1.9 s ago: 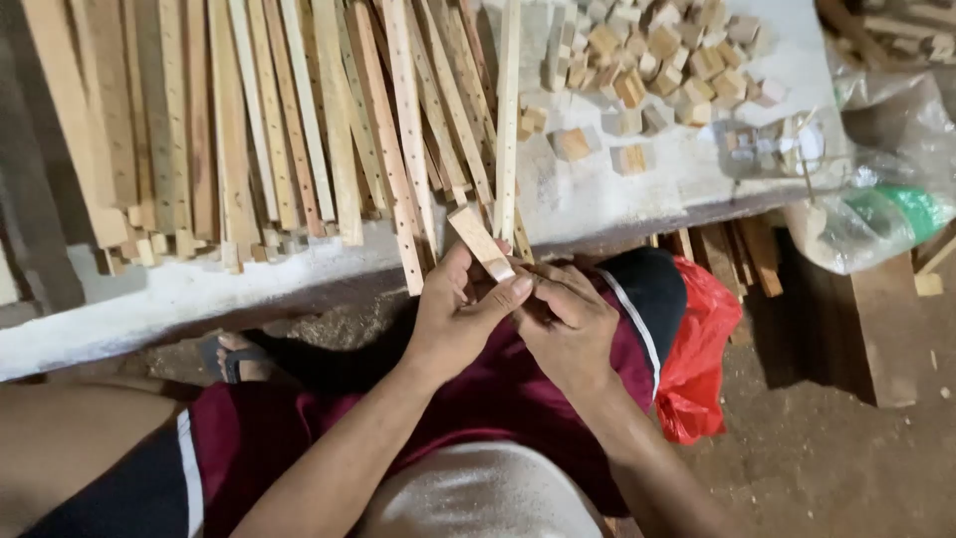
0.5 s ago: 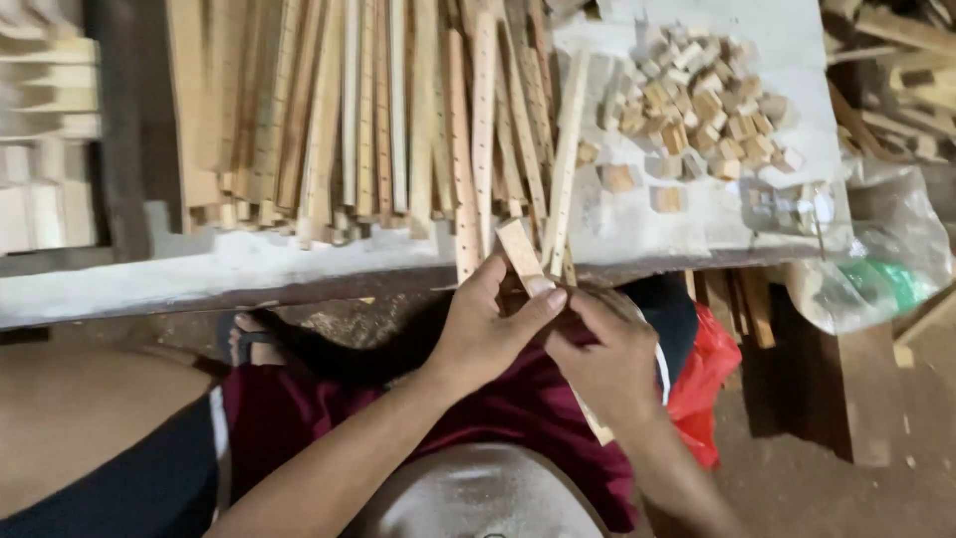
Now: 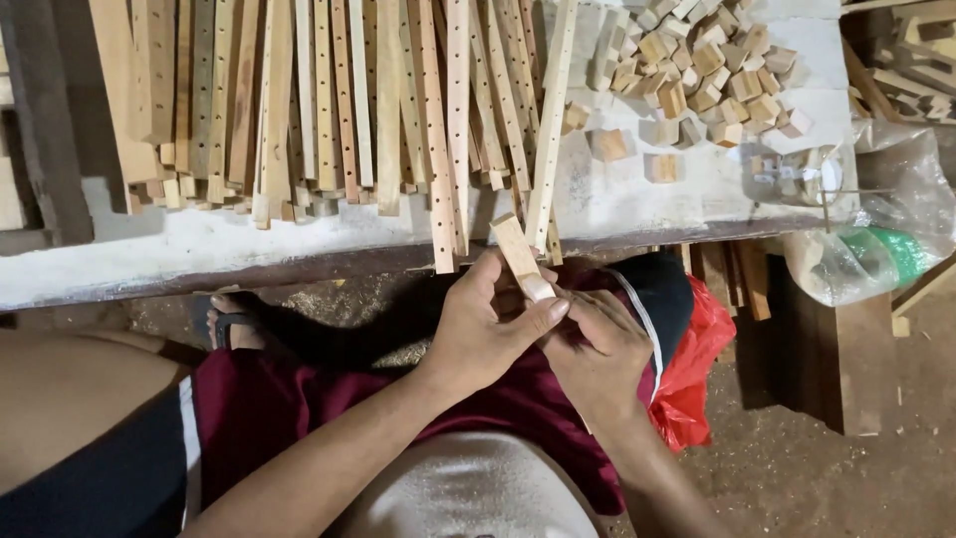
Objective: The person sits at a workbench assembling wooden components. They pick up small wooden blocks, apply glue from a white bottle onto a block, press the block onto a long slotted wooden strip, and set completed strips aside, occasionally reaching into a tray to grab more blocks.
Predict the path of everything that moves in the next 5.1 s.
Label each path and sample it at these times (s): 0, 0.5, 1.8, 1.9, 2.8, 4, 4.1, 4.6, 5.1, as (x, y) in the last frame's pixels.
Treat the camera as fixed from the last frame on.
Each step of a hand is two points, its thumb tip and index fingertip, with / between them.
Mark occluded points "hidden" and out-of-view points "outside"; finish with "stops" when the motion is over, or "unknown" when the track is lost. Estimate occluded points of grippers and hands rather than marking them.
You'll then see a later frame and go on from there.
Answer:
wooden strip with pale blocks attached: (544, 306) (544, 304) (547, 302) (549, 301) (467, 304) outside outside outside outside
left hand: (557, 303)/(531, 253) (551, 304)/(527, 255) (548, 308)/(534, 250) (546, 309)/(533, 253) (474, 229)/(456, 206) outside outside outside outside
right hand: (560, 292)/(548, 306) (555, 292)/(543, 306) (546, 292)/(546, 295) (551, 282)/(550, 285) (497, 305)/(522, 302) outside outside outside outside

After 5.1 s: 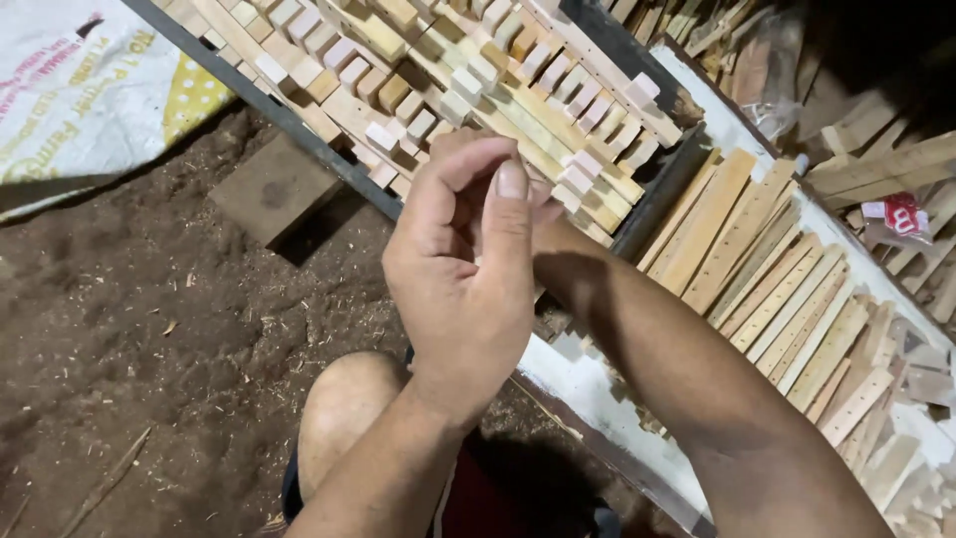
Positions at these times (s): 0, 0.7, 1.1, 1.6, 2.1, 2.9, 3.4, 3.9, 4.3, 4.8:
left hand: (513, 176)/(519, 147) (671, 208)/(666, 184) outside/(904, 454) outside outside outside outside outside outside outside
right hand: (497, 141)/(501, 176) (604, 307)/(605, 333) (831, 466)/(825, 489) outside outside outside outside outside outside outside

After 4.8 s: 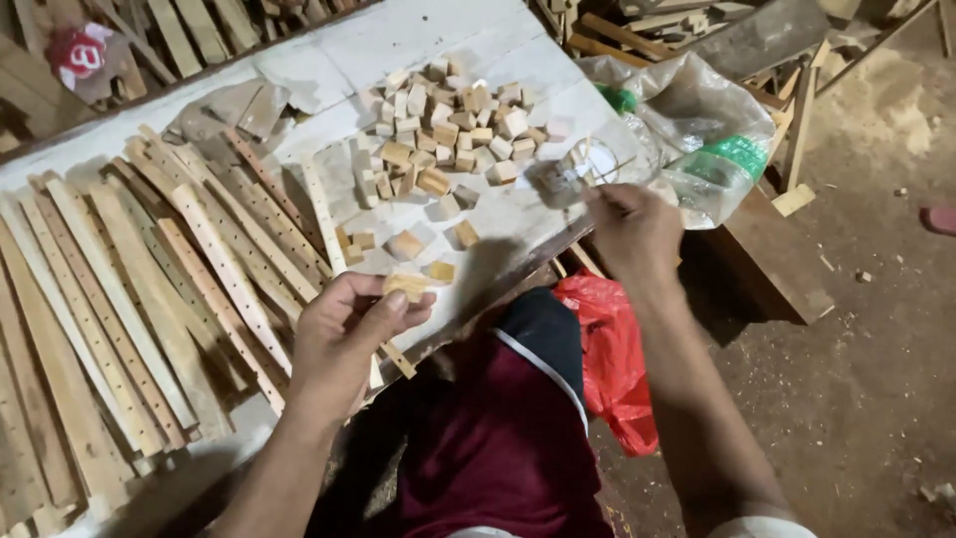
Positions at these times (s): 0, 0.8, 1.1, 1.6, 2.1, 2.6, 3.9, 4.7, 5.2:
small tan wooden block: (403, 285) (386, 288) (382, 296) (381, 310) (388, 310) (404, 302) hidden hidden hidden
small golden wooden block: (441, 272) (441, 272) (441, 272) (441, 272) (441, 272) (441, 272) (450, 285) (415, 331) (432, 321)
thin glue applicator stick: (589, 178) (616, 178) (587, 182) (423, 326) (438, 319) (483, 270) (516, 284) (446, 330) (517, 290)
left hand: (401, 298)/(402, 292) (382, 301)/(382, 270) (367, 310)/(381, 283) (359, 320)/(386, 287) (365, 315)/(393, 284) (405, 308)/(405, 281) (451, 310)/(436, 261) (413, 353)/(396, 304) (434, 351)/(411, 302)
right hand: (585, 196)/(589, 192) (618, 187)/(614, 196) (596, 198)/(590, 203) (459, 331)/(452, 309) (472, 335)/(465, 310) (513, 284)/(506, 277) (539, 301)/(529, 292) (480, 339)/(475, 320) (541, 282)/(533, 267)

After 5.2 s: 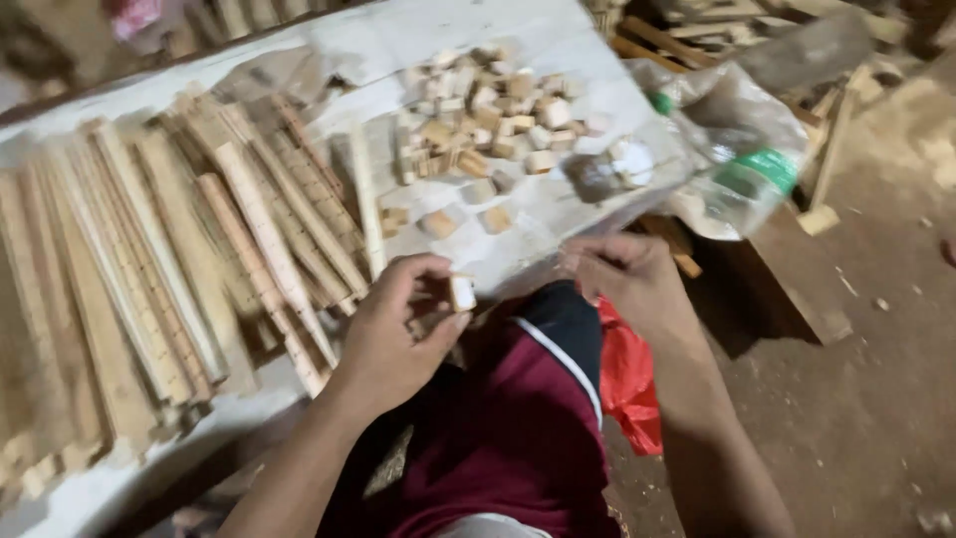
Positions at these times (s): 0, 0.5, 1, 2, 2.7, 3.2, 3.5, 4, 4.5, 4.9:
long drilled wooden strip: hidden hidden hidden (229, 294) (396, 356) (410, 369) (405, 373) (393, 374) (391, 372) (388, 368)
small golden wooden block: (462, 293) (508, 223) (477, 238) (341, 241) (473, 316) (433, 341) (400, 357) (388, 363) (384, 362) (382, 356)
thin glue applicator stick: (550, 269) (639, 167) (632, 173) (612, 192) stops
left hand: (461, 322)/(443, 272) (522, 264)/(507, 206) (482, 256)/(448, 198) (215, 289)/(227, 287) (429, 375)/(427, 355) (410, 383)/(373, 314) (407, 379)/(373, 326) (396, 380)/(377, 334) (392, 379)/(374, 337) (386, 373)/(367, 333)
right hand: (570, 267)/(562, 251) (638, 180)/(653, 182) (499, 247)/(483, 260) (355, 250)/(354, 275) (478, 334)/(482, 326) (441, 363)/(450, 351) (418, 362)/(430, 366) (401, 368)/(402, 367) (395, 367)/(399, 362) (393, 366)/(400, 352)

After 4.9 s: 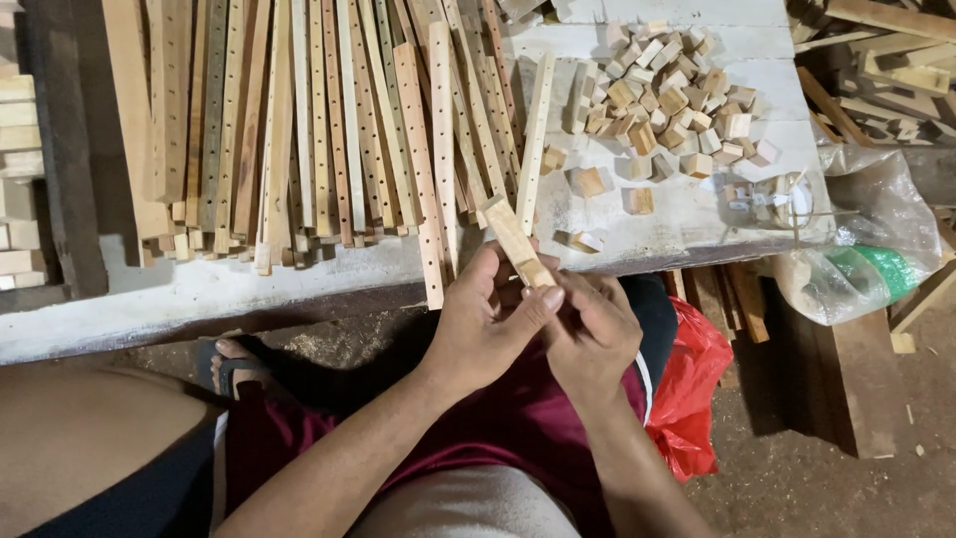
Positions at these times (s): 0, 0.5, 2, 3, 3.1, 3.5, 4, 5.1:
long drilled wooden strip: (541, 287) (535, 288) (531, 292) (542, 307) (541, 308) (546, 301) (533, 312) (425, 225)
small golden wooden block: (535, 275) (528, 275) (521, 275) (519, 268) (519, 269) (540, 262) (525, 284) (401, 198)
left hand: (553, 288)/(537, 247) (550, 288)/(531, 246) (552, 292)/(538, 249) (539, 285)/(528, 247) (543, 287)/(530, 243) (522, 258)/(531, 190) (504, 281)/(524, 212) (418, 202)/(385, 157)
right hand: (538, 288)/(551, 278) (538, 280)/(541, 284) (523, 287)/(533, 281) (533, 287)/(525, 266) (534, 290)/(529, 267) (543, 267)/(524, 255) (524, 297)/(524, 258) (510, 316)/(501, 315)

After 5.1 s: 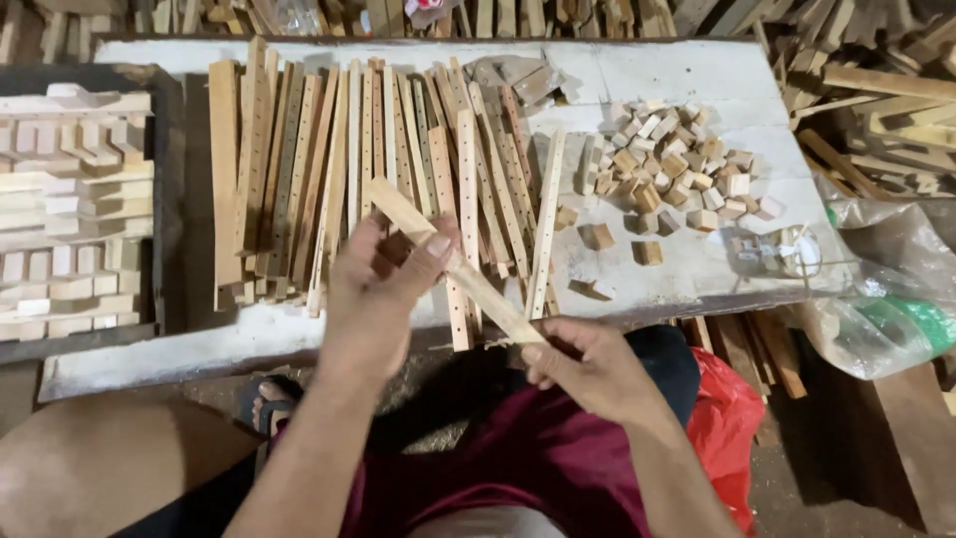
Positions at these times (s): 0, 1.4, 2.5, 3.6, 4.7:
long drilled wooden strip: (456, 266) (561, 334) (558, 339) (557, 334) (547, 335)
small tan wooden block: (597, 288) (648, 311) (552, 319) (558, 305) (535, 315)
small golden wooden block: (436, 244) (599, 417) hidden (590, 409) hidden
left hand: (450, 244)/(425, 211) (567, 332)/(557, 298) (568, 330)/(547, 289) (579, 345)/(524, 277) (562, 325)/(544, 298)
right hand: (530, 349)/(523, 350) (628, 328)/(662, 324) (564, 331)/(580, 322) (547, 326)/(566, 314) (543, 325)/(551, 332)

